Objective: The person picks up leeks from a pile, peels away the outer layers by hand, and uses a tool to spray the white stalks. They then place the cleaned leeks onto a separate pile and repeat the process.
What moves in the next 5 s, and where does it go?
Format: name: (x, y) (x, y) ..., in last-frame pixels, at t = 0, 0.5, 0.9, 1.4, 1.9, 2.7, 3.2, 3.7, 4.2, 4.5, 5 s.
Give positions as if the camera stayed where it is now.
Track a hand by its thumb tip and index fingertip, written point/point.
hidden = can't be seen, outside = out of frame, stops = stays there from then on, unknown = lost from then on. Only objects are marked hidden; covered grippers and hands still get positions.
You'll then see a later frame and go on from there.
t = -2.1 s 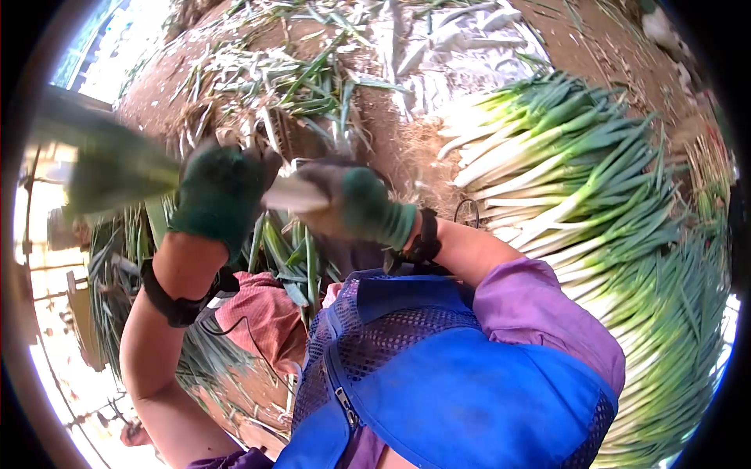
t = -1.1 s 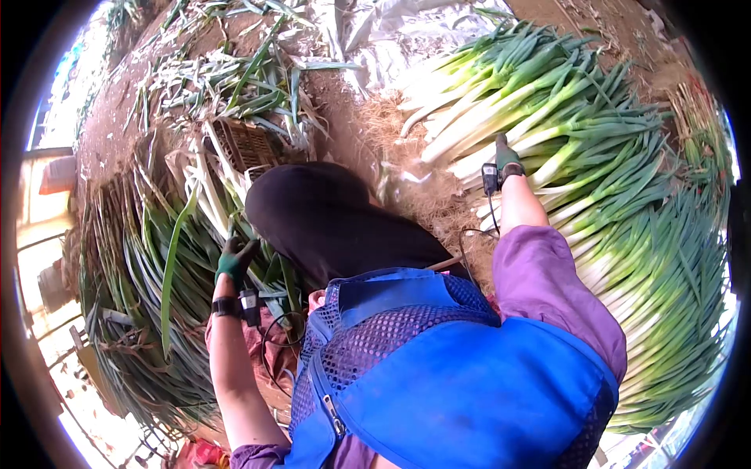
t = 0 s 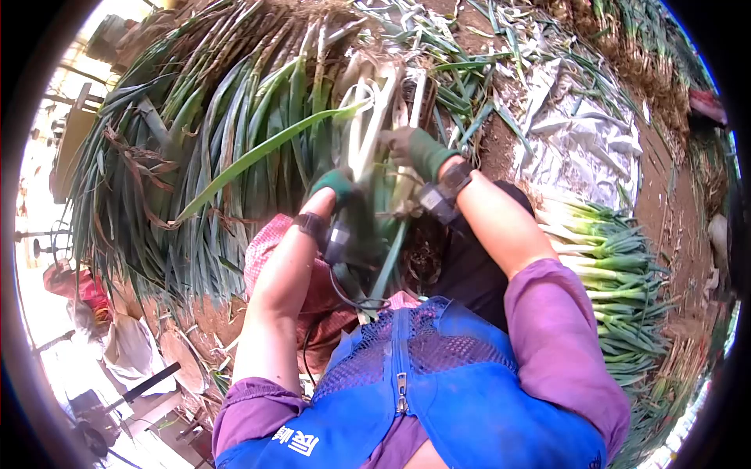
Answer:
bunch of white-stalked leeks: (375, 170) (353, 167) (327, 189) (332, 189) (317, 202) (322, 189) (326, 189) (325, 196) (337, 191) (337, 198) (341, 208)
left hand: (360, 189)/(352, 182) (305, 122)/(310, 116) (299, 133)/(300, 134) (293, 137)/(294, 135) (274, 130)/(279, 129) (263, 127)/(266, 124) (260, 117)/(295, 127) (204, 122)/(231, 97) (317, 120)/(311, 116) (321, 130)/(319, 124) (251, 99)/(252, 100)
right hand: (395, 154)/(384, 145) (332, 122)/(338, 132) (339, 137)/(335, 134) (361, 139)/(369, 134) (405, 64)/(404, 59) (358, 145)/(360, 139) (337, 158)/(328, 162) (327, 204)/(323, 197) (333, 183)/(327, 176) (328, 209)/(323, 193) (343, 226)/(336, 211)

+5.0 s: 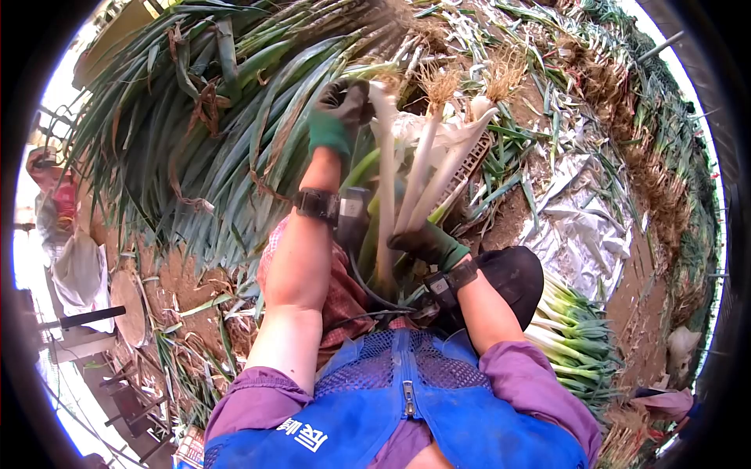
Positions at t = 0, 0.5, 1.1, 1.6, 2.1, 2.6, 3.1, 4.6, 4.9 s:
bunch of white-stalked leeks: (395, 225) (401, 201) (389, 200) (398, 216) (401, 209) (414, 214) (417, 213) (399, 206) (399, 205)
handful of leek peelings: hidden hidden hidden hidden (566, 116) (490, 163) (577, 117) (521, 166) (463, 165)
left hand: (367, 83)/(361, 83) (426, 141)/(414, 134) (431, 168)/(422, 158) (424, 223)/(439, 205) (437, 211)/(436, 196) (458, 199)/(452, 183) (457, 203)/(451, 182) (398, 133)/(437, 161) (429, 162)/(435, 162)
right hand: (391, 243)/(384, 226) (409, 184)/(412, 181) (446, 171)/(453, 148) (437, 204)/(427, 179) (610, 80)/(606, 72) (496, 134)/(473, 114) (584, 104)/(582, 111) (500, 185)/(494, 171) (438, 161)/(433, 150)

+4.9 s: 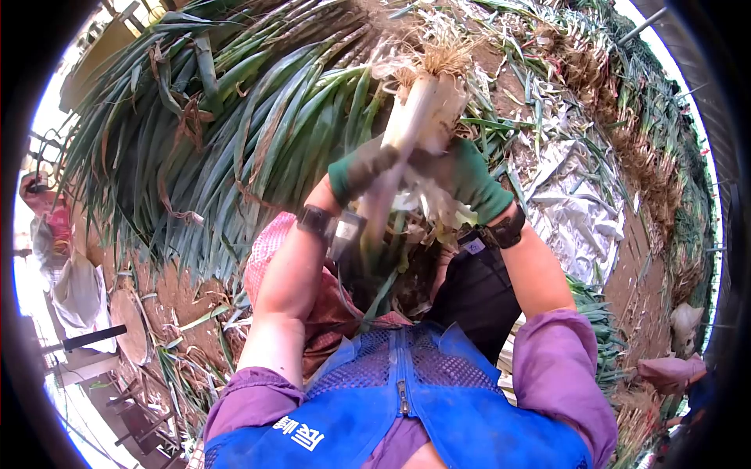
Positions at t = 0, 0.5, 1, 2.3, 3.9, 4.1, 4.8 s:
bunch of white-stalked leeks: (379, 202) (378, 205) (386, 205) (347, 201) hidden (381, 295) (426, 172)
handful of leek peelings: (440, 158) (563, 114) (494, 89) (395, 198) hidden hidden hidden
left hand: (403, 158)/(411, 157) (412, 156)/(401, 151) (424, 171)/(406, 149) (360, 139)/(347, 140) unknown
right hand: (415, 157)/(409, 146) (548, 98)/(543, 82) (509, 56)/(511, 53) (405, 235)/(389, 200) unknown

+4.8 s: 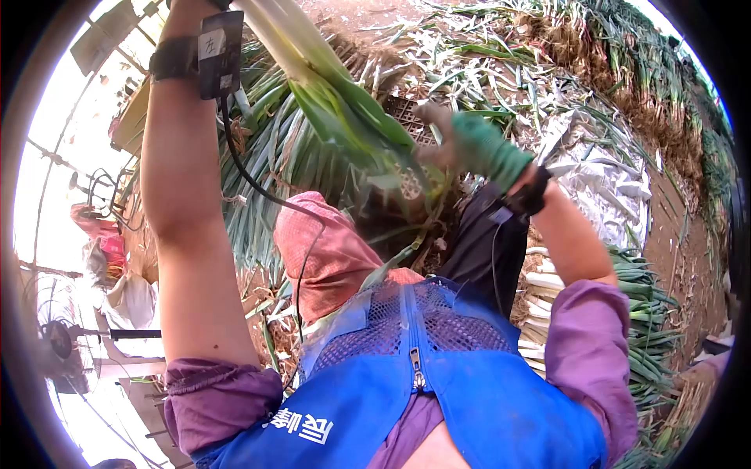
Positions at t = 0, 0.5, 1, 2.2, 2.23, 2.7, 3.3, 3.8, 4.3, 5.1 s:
bunch of white-stalked leeks: (323, 84) (290, 81) (297, 97) hidden hidden (531, 108) (594, 363) (585, 353) (582, 342) hidden
long loose leek leaf: (391, 264) (391, 264) (391, 264) (391, 264) (391, 264) (391, 264) (391, 264) (391, 264) (401, 253) (417, 235)
right hand: (422, 152)/(420, 121) (399, 213)/(393, 205) (371, 141)/(376, 126) unknown

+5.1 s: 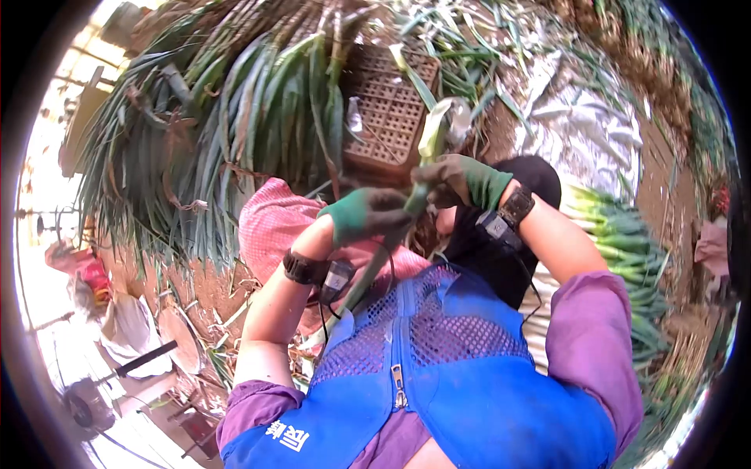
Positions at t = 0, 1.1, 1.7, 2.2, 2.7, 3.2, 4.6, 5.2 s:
large bundle of unpeeled leeks: (293, 94) (290, 75) (295, 79) (307, 81) (304, 81) (309, 88) (330, 102) (347, 95)
long loose leek leaf: (411, 209) (429, 101) stops
left hand: (407, 215)/(412, 205) (262, 54)/(242, 58) (272, 55)/(258, 59) (285, 53)/(276, 59) (263, 56)/(248, 53) (277, 61)/(259, 57) (302, 63)/(285, 71) (322, 68)/(303, 66)
right hand: (417, 166)/(418, 177) (349, 68)/(347, 74) (336, 77)/(325, 77) (354, 87)/(345, 84) (336, 62)/(325, 69) (343, 76)/(334, 75) (359, 88)/(347, 89) (401, 94)/(389, 99)

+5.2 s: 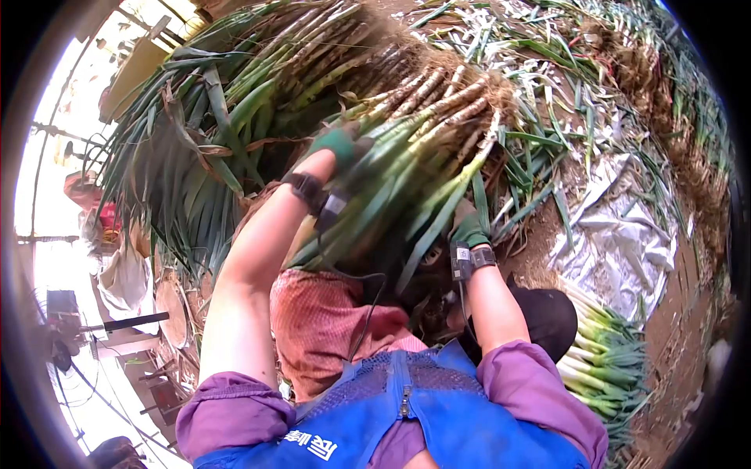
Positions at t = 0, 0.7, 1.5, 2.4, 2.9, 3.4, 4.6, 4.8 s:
large bundle of unpeeled leeks: (399, 158) (374, 170) (367, 161) stops
spray gun with hose: hidden hidden hidden (461, 321) (471, 313) (493, 255) (455, 311) (462, 290)
pair of unpeeled leeks: hidden hidden hidden hidden (446, 259) (458, 204) (451, 240) (450, 238)
left hand: (375, 145)/(357, 127) (366, 250)/(366, 240) (343, 306)/(333, 299) (473, 348)/(472, 348) (472, 375)/(471, 363) (455, 243)/(450, 208) (444, 252)/(439, 245) (445, 253)/(439, 248)
right hand: (455, 187)/(441, 186) (457, 269)/(453, 269) (409, 333)/(398, 326) (431, 433)/(432, 419) (452, 328)/(456, 312) (476, 282)/(481, 272) (447, 344)/(464, 329) (452, 321)/(468, 309)

